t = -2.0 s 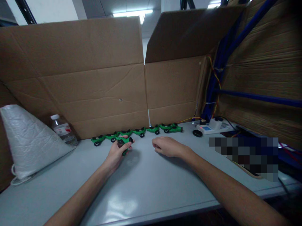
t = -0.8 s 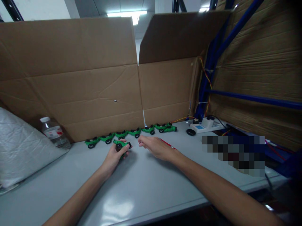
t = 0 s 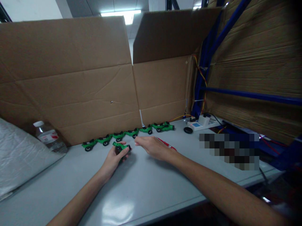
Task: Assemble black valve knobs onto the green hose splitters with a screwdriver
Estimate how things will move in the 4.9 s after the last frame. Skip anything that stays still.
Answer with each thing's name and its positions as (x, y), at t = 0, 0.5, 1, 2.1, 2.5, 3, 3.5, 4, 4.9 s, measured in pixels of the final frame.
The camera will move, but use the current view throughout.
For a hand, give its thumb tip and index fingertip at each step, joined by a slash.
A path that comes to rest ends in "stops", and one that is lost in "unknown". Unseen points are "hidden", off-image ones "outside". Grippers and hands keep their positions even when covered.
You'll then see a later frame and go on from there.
green Y-shaped hose splitter: (121, 148) (121, 148) (122, 148) (122, 149) (122, 150) (122, 149) (122, 150) (119, 151) (115, 154)
left hand: (129, 147)/(126, 144) (129, 147)/(125, 144) (130, 148)/(126, 144) (129, 150)/(126, 145) (130, 150)/(126, 145) (129, 150)/(126, 145) (128, 149)/(126, 144) (123, 144)/(123, 142) (108, 139)/(120, 153)
right hand: (139, 144)/(138, 148) (144, 142)/(133, 141) (143, 141)/(135, 144) (135, 146)/(139, 150) (135, 146)/(134, 147) (136, 147)/(130, 147) (136, 147)/(132, 148) (135, 149)/(134, 152) (135, 149)/(138, 150)

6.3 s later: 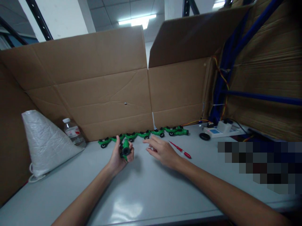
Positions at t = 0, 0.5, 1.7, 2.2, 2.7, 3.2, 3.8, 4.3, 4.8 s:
green Y-shaped hose splitter: (125, 149) (128, 151) (129, 152) (129, 153) (130, 153) (129, 152) (131, 154) (131, 152) (134, 151)
left hand: (119, 136)/(131, 149) (122, 137)/(133, 150) (123, 138)/(134, 152) (123, 138)/(135, 152) (124, 138)/(134, 153) (124, 138)/(134, 152) (125, 139)/(136, 154) (126, 139)/(137, 152) (139, 148)/(138, 147)
right hand: (148, 148)/(144, 144) (145, 159)/(152, 151) (147, 151)/(147, 151) (146, 151)/(148, 152) (146, 151)/(149, 152) (146, 150)/(149, 152) (146, 152)/(151, 152) (147, 148)/(148, 149) (149, 146)/(144, 144)

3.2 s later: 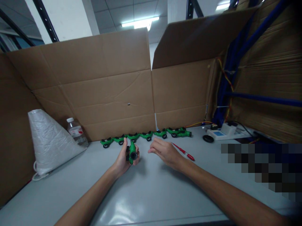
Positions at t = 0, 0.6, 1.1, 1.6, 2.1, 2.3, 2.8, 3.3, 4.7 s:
green Y-shaped hose splitter: (132, 153) (134, 154) (134, 153) (137, 151) (137, 150) (137, 150) (137, 151) stops
left hand: (127, 138)/(137, 152) (128, 139)/(139, 154) (129, 139)/(140, 152) (142, 148)/(141, 147) (140, 148)/(141, 147) (140, 147)/(140, 145) (141, 148)/(141, 145) stops
right hand: (150, 151)/(152, 152) (149, 152)/(155, 153) (150, 149)/(151, 150) (153, 146)/(147, 145) (152, 147)/(147, 148) (151, 149)/(148, 149) (150, 150)/(149, 149) (150, 152)/(145, 145) (149, 149)/(148, 149)

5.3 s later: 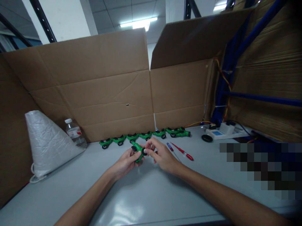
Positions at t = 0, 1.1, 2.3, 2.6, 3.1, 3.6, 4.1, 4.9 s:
left hand: (142, 153)/(143, 151) (142, 151)/(145, 152) (137, 147)/(142, 152) (139, 148)/(143, 156) (141, 149)/(143, 155) (142, 149)/(144, 156) (141, 151)/(143, 158) (142, 152)/(141, 149)
right hand: (146, 151)/(146, 150) (144, 153)/(146, 152) (142, 156)/(147, 155) (143, 155)/(147, 157) (146, 154)/(143, 157) (145, 154)/(148, 161) (146, 157)/(148, 162) (143, 155)/(147, 155)

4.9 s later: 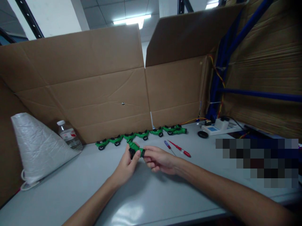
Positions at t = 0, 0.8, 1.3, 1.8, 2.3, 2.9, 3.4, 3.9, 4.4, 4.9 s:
left hand: (140, 151)/(139, 148) (144, 153)/(142, 156) (144, 154)/(142, 156) (142, 152)/(141, 153) (141, 151)/(140, 154) (142, 151)/(141, 155) (143, 154)/(141, 159) stops
right hand: (141, 154)/(145, 154) (147, 158)/(150, 161) (148, 158)/(150, 160) (146, 156)/(149, 158) (146, 156)/(148, 160) (146, 156)/(148, 160) (145, 160)/(149, 163) (145, 158)/(145, 163) stops

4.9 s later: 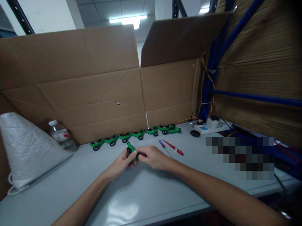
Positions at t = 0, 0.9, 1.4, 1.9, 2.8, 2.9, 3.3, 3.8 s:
green Y-shaped hose splitter: (133, 152) (125, 149) (132, 154) (134, 155) (133, 160) (129, 159) (111, 159) hidden
left hand: (137, 152)/(136, 158) (127, 142)/(129, 149) (137, 156)/(133, 147) (137, 160)/(134, 149) (137, 169)/(134, 160) (133, 165)/(129, 159) (119, 161)/(109, 161) (91, 155)/(85, 157)
right hand: (140, 157)/(139, 161) (155, 138)/(153, 138) (142, 151)/(137, 143) (144, 148)/(140, 148) (143, 157)/(140, 156) (143, 157)/(140, 154) (143, 158)/(143, 158) (143, 159)/(143, 159)

